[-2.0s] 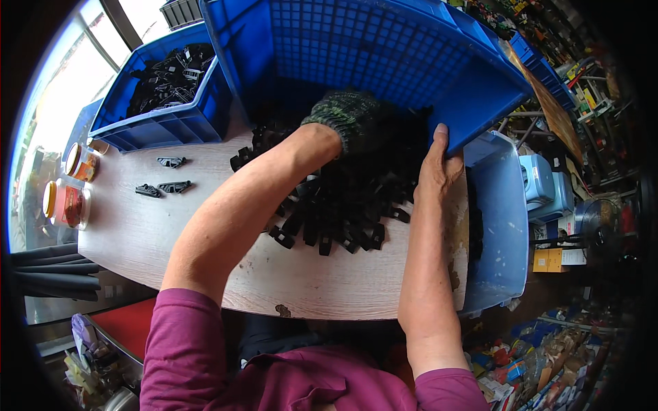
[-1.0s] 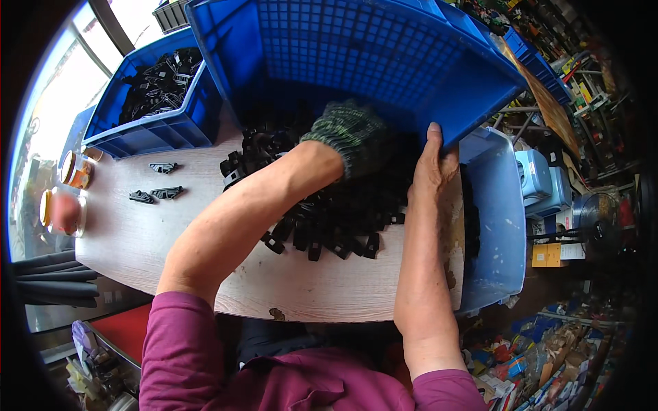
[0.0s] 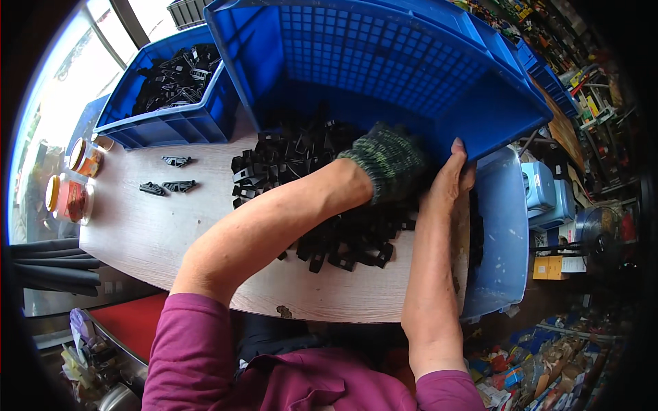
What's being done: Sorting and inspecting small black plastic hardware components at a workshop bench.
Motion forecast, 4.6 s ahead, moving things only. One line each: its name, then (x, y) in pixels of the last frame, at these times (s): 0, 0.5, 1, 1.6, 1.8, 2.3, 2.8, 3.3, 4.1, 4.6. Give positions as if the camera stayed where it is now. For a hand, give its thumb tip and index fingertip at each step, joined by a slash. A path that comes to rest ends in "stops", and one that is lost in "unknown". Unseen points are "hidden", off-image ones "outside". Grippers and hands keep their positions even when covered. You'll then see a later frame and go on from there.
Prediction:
large blue plastic crate: (375, 74) (382, 70) (384, 73) (392, 74) (390, 73) (383, 72) (385, 74) (386, 71) (360, 61) (350, 65)
left hand: (413, 180)/(414, 164) (347, 133)/(344, 111) (318, 157)/(313, 138) (318, 150)/(320, 120) (356, 158)/(355, 124) (415, 183)/(418, 157) (392, 200)/(399, 177) (340, 274)/(352, 235) (350, 254)/(352, 222) (349, 253)/(349, 222)
right hand: (455, 141)/(462, 132) (462, 141)/(468, 136) (465, 140)/(472, 138) (466, 139)/(470, 137) (468, 141)/(471, 139) (464, 138)/(466, 134) (462, 134)/(464, 131) (464, 133)/(466, 134) (458, 101)/(457, 112) (450, 86)/(451, 98)

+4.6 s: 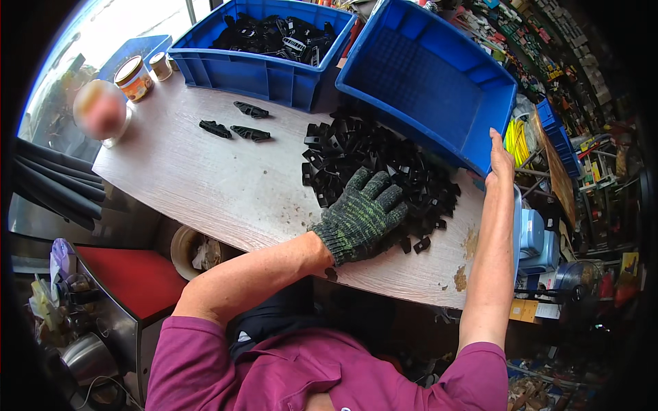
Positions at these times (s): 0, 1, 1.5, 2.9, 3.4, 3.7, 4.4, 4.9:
large blue plastic crate: (425, 87) (415, 99) (413, 102) (418, 106) stops
left hand: (397, 234)/(403, 207) (398, 234)/(405, 206) (396, 232)/(405, 207) (392, 219)/(400, 202) (393, 213)/(399, 200) (392, 215)/(395, 202) (393, 211)/(397, 203) (408, 250)/(415, 229)
right hand: (490, 127)/(486, 137) (483, 128)/(481, 136) (481, 130)/(482, 137) (427, 228)/(430, 242) (425, 231)/(426, 242) (422, 234)/(424, 242) (418, 245)/(425, 250) (435, 234)/(428, 242)

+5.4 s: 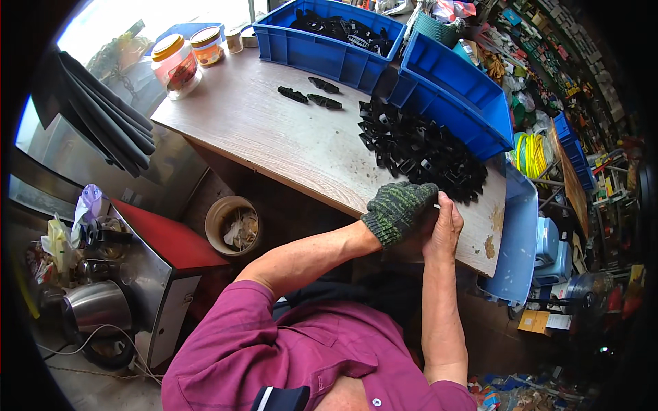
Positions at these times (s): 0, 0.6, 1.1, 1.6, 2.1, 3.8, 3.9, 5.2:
long black plastic part: (293, 95) (293, 95) (287, 91) (399, 195) (413, 204) hidden hidden hidden
long black plastic part: (324, 101) (324, 101) (324, 101) (324, 101) (324, 101) (324, 101) (324, 101) (353, 131)
left hand: (431, 212)/(432, 196) (329, 109)/(317, 94) (290, 98)/(285, 96) (390, 193)/(392, 187) (401, 199)/(402, 194) (406, 180)/(408, 157) (409, 185)/(412, 160) (354, 138)/(355, 133)
right hand: (442, 195)/(434, 193) (438, 192)/(425, 204) (441, 193)/(427, 205) (446, 197)/(429, 199) (434, 202)/(423, 203) (430, 186)/(418, 187) (427, 185)/(417, 187) (446, 196)/(430, 210)

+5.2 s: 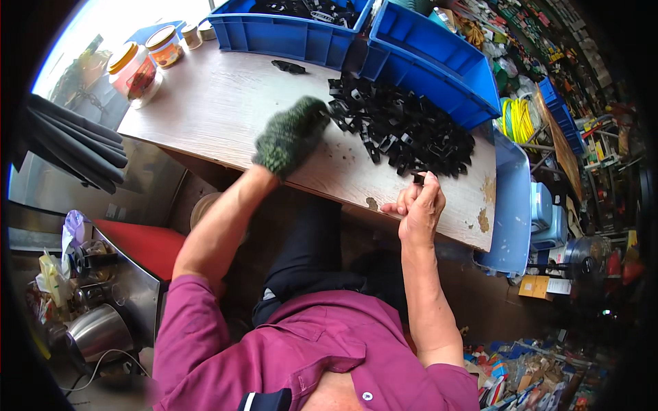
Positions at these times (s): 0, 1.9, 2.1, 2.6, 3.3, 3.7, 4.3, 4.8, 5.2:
long black plastic part: (289, 67) (289, 67) (289, 67) (289, 67) (289, 67) (289, 67) (300, 84) (396, 173) (405, 176)
small black plastic clip: hidden hidden hidden (386, 163) (385, 162) (382, 164) (400, 167) (407, 171) (415, 175)
left hand: (323, 118)/(324, 114) (366, 162)/(370, 153) (370, 160)/(373, 150) (371, 165)/(380, 155) (381, 157)/(384, 147) (351, 123)/(349, 109) (298, 87)/(300, 81) (382, 174)/(384, 163) (389, 169)/(393, 154)
right hand: (431, 171)/(415, 188) (420, 170)/(413, 173) (398, 163)/(396, 169) (382, 162)/(384, 162) (391, 159)/(385, 160) (393, 156)/(385, 166) (410, 158)/(396, 166) (420, 166)/(406, 168) (413, 164)/(403, 175)

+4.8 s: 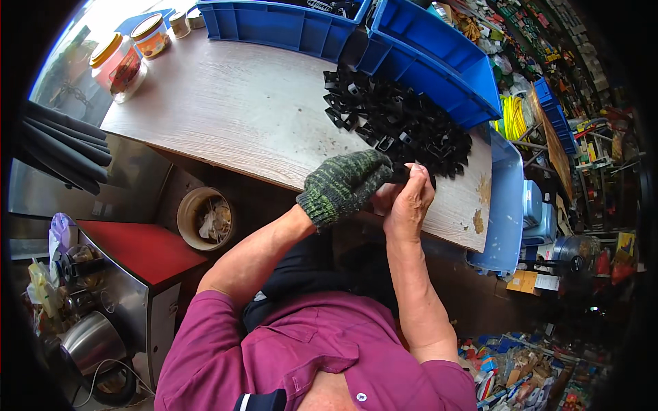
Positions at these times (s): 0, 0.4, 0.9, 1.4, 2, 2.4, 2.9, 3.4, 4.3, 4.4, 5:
long black plastic part: (395, 175) (403, 178) (412, 181) hidden hidden hidden hidden hidden hidden hidden hidden
small black plastic clip: (405, 172) (413, 176) (423, 182) hidden hidden hidden hidden hidden hidden hidden hidden
left hand: (380, 175)/(382, 164) (388, 170)/(391, 154) (376, 174)/(379, 142) (376, 175)/(374, 116) (411, 162)/(413, 119) (418, 152)/(418, 119) (421, 147)/(422, 124) (355, 143)/(357, 119) (342, 13)/outside (341, 20)/outside (363, 29)/(370, 11)
right hand: (418, 167)/(403, 168) (412, 165)/(400, 176) (437, 172)/(427, 182) (517, 189)/(505, 190) (431, 149)/(444, 152) (439, 150)/(448, 151) (450, 162)/(454, 159) (478, 176)/(469, 170) (330, 90)/(326, 97) (329, 93)/(322, 100) (329, 90)/(320, 98)

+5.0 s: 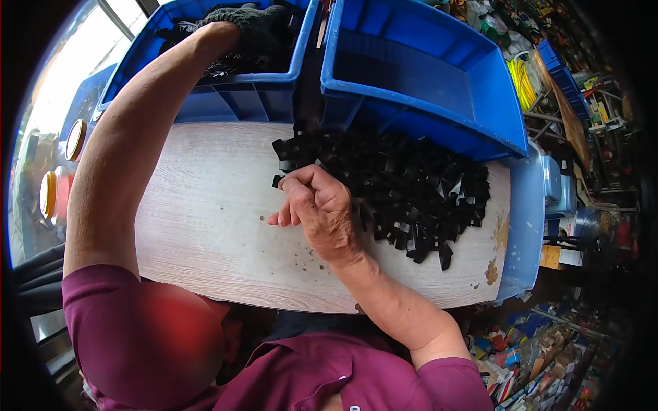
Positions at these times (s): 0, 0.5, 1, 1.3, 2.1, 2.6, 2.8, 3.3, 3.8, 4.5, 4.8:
handful of long black plastic parts: hidden hidden hidden hidden hidden hidden hidden (234, 3) (95, 117) (180, 172) (177, 178)
left hand: (317, 57)/(323, 20) (291, 51)/(291, 20) (288, 49)/(296, 20) (287, 41)/(285, 24) (282, 39)/(285, 22) (283, 35)/(287, 21) (281, 30)/(275, 27) (254, 1)/outside (127, 94)/(108, 83) (187, 136)/(165, 124) (148, 89)/(128, 67)
right hand: (288, 183)/(281, 192) (294, 183)/(284, 190) (299, 181)/(288, 187) (305, 182)/(295, 185) (308, 179)/(296, 183) (306, 178)/(296, 183) (301, 181)/(291, 183) (298, 180)/(288, 187) (298, 179)/(289, 184) stops

